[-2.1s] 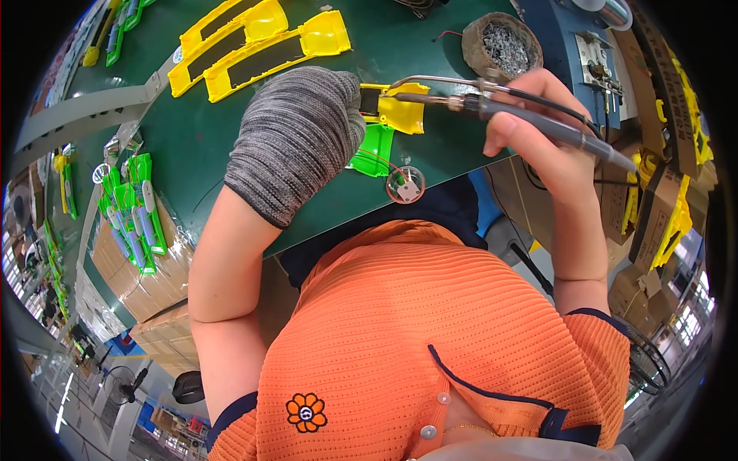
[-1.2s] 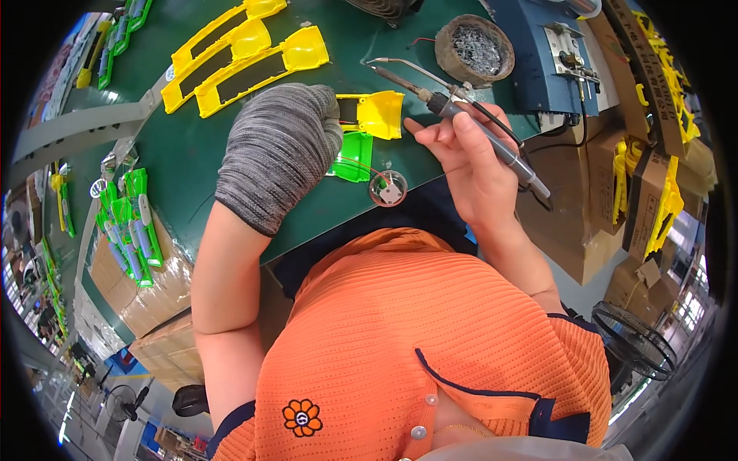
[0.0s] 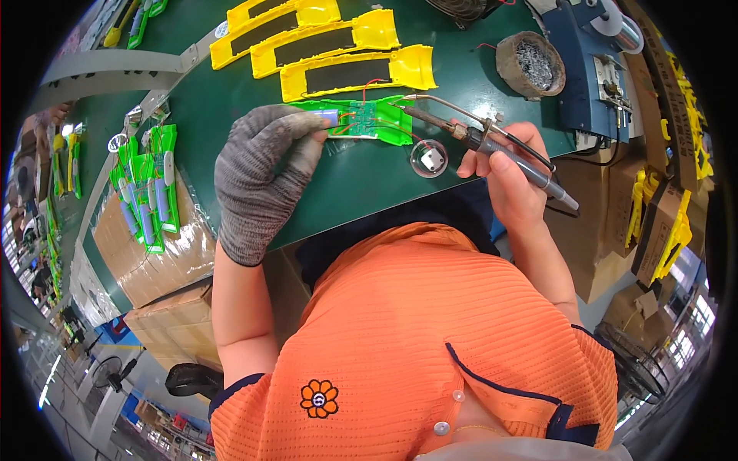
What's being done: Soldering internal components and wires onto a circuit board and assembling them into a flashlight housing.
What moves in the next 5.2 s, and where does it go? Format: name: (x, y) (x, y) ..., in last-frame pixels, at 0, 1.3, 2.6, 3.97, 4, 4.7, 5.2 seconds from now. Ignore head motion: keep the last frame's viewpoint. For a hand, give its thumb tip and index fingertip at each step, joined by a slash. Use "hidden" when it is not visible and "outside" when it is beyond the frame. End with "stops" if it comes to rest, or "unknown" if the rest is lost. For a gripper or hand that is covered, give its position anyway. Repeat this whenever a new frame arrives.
gray soldering iron: (498, 152) (476, 160) (518, 136) (536, 137) stops
yellow housing with solar panel: (355, 74) (355, 74) (351, 71) outside outside outside outside
green housing with battery and circuit board: (346, 120) (358, 119) (348, 120) outside outside outside outside
left hand: (319, 139)/(322, 121) (339, 134)/(342, 123) (315, 91)/(324, 63) (251, 8)/outside outside (346, 56)/outside outside/(133, 10)
right hand: (497, 155)/(497, 138) (461, 160)/(470, 149) (515, 139)/(515, 126) (535, 136)/(535, 131) stops

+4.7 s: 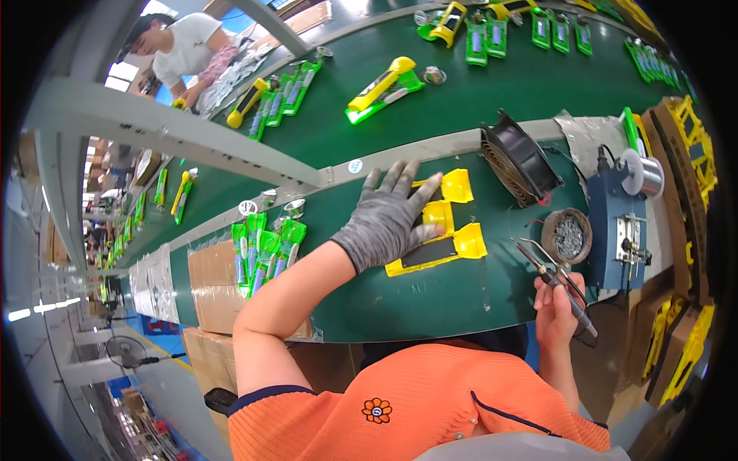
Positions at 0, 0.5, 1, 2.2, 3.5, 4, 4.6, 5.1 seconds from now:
gray soldering iron: (560, 288) (562, 291) (562, 294) (559, 291) (552, 272) (530, 247) (532, 316) (516, 309)
green housing with battery and circuit board: hidden hidden hidden hidden (215, 201) (433, 305) (438, 293) (436, 291)
bunch of green flashlight housings: (294, 89) (295, 83) (292, 82) (316, 248) (323, 268) stops
left hand: (437, 220)/(432, 165) (308, 88)/(272, 90) (304, 86)/(276, 82) (336, 270)/(303, 235) (213, 226)/(203, 211) (405, 309)/(420, 284) (431, 304)/(436, 297) (431, 295)/(431, 289)
right hand: (559, 288)/(561, 283) (561, 291)/(562, 285) (561, 288)/(561, 285) (553, 284)/(555, 274) (555, 270)/(557, 262) (517, 243)/(518, 233) (532, 318)/(536, 306) (512, 313)/(518, 302)

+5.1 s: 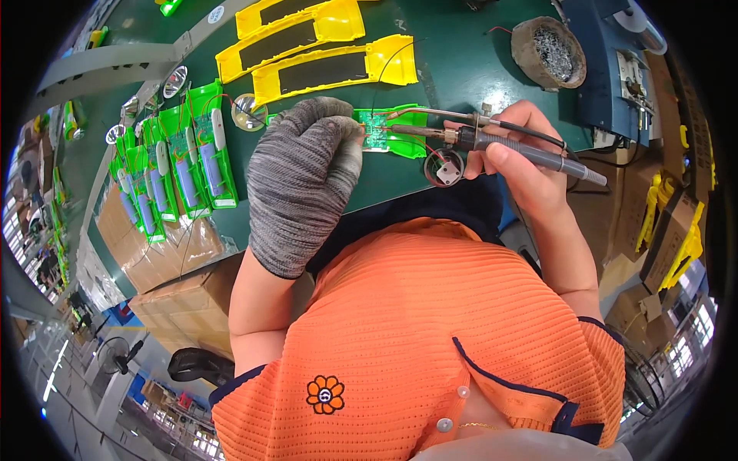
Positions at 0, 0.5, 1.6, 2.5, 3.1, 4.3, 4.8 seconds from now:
gray soldering iron: (498, 144) (491, 151) (490, 148) (502, 141) (540, 121) (517, 109) (552, 111)
yellow housing with solar panel: (329, 70) (329, 70) (329, 70) (329, 70) (329, 70) (399, 74) (440, 78)
green housing with battery and circuit board: (363, 130) (364, 130) (364, 131) (365, 130) (363, 129) (402, 140) (402, 140)
left hand: (356, 139)/(355, 128) (354, 139)/(352, 127) (356, 140)/(354, 127) (347, 141)/(354, 126) (349, 131)/(350, 118) (353, 99)/(351, 90) (363, 80)/(371, 68)
right hand: (494, 149)/(498, 134) (476, 157)/(481, 143) (478, 154)/(482, 139) (496, 148)/(499, 132) (553, 129)/(545, 114) (510, 107)/(513, 97) (541, 111)/(548, 96)

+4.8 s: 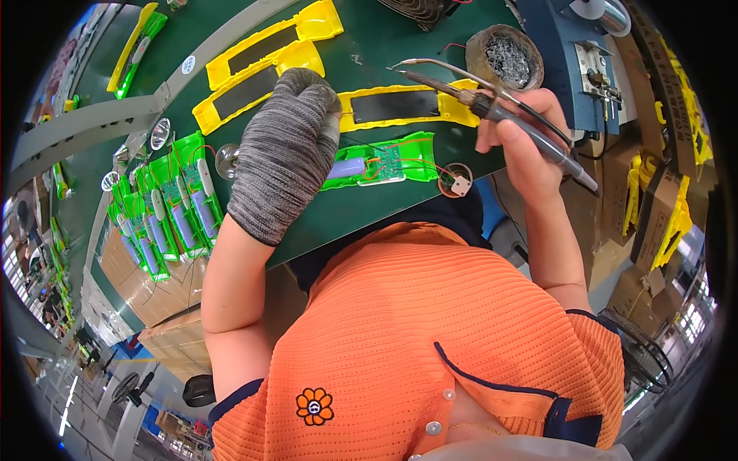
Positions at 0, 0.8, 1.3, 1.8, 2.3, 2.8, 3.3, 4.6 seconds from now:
gray soldering iron: (510, 122) (482, 137) (479, 137) (479, 136) (481, 135) (488, 131) (514, 138) (558, 147)
yellow housing with solar panel: (398, 107) (401, 124) (403, 125) (401, 124) (405, 125) (404, 125) (407, 126) (352, 115)
left hand: (328, 118)/(334, 107) (354, 123)/(357, 118) (354, 125)/(355, 118) (354, 123)/(354, 117) (356, 125)/(356, 117) (354, 123)/(352, 118) (354, 123)/(353, 118) (348, 134)/(350, 127)
right hand: (498, 125)/(504, 108) (469, 140)/(472, 131) (460, 139)/(466, 131) (463, 137)/(467, 130) (461, 137)/(465, 130) (479, 132)/(478, 122) (506, 135)/(506, 125) (549, 138)/(557, 131)

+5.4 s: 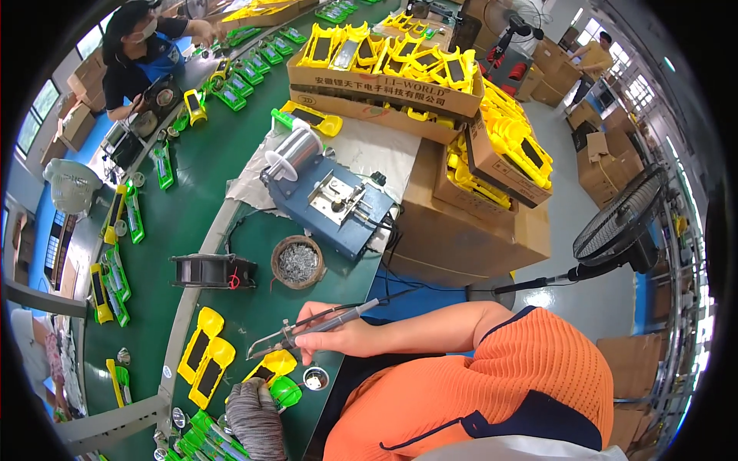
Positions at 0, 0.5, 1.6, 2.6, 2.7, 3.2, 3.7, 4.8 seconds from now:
gray soldering iron: (317, 328) (320, 315) (304, 329) (318, 308) (340, 299) (365, 274) (336, 277) (337, 277)
yellow housing with solar panel: (265, 372) (263, 372) (264, 372) (265, 362) (265, 364) (259, 369) (252, 364) (247, 358)
left hand: (263, 390)/(260, 385) (266, 381)/(261, 377) (266, 379)/(261, 377) (264, 376)/(261, 375) (267, 379)/(264, 381) (255, 381)/(253, 381) (250, 374)/(250, 376) (242, 369)/(239, 369)
right hand: (301, 343)/(301, 334) (316, 321)/(314, 313) (296, 345)/(298, 335) (310, 323)/(310, 310) (325, 315)/(326, 300) (338, 283)/(343, 272) (315, 283)/(317, 277) (312, 285)/(317, 279)

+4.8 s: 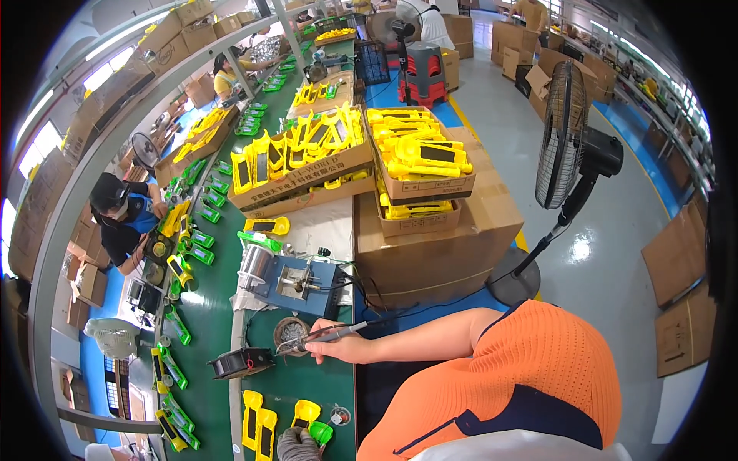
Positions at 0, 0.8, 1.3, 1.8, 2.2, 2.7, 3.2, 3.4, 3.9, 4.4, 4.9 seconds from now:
gray soldering iron: (325, 335) (324, 336) (326, 334) (335, 319) (320, 334) (331, 370) (332, 381) (331, 390) (332, 394) stops
green housing with battery and circuit board: (319, 434) (319, 434) (319, 434) (319, 434) (319, 434) (319, 434) (307, 442) (311, 438) stops
left hand: (299, 431)/(297, 433) (302, 439)/(295, 435) (313, 435)/(300, 428) (307, 446)/(290, 439) outside outside (306, 456)/(300, 452) (313, 450)/(308, 445) stops
right hand: (308, 348)/(312, 343) (308, 348)/(312, 343) (308, 346)/(312, 341) (326, 340)/(331, 345) (320, 335)/(316, 334) (330, 373)/(328, 369) (331, 386)/(328, 380) (332, 393)/(326, 387) (331, 402)/(328, 396) stops

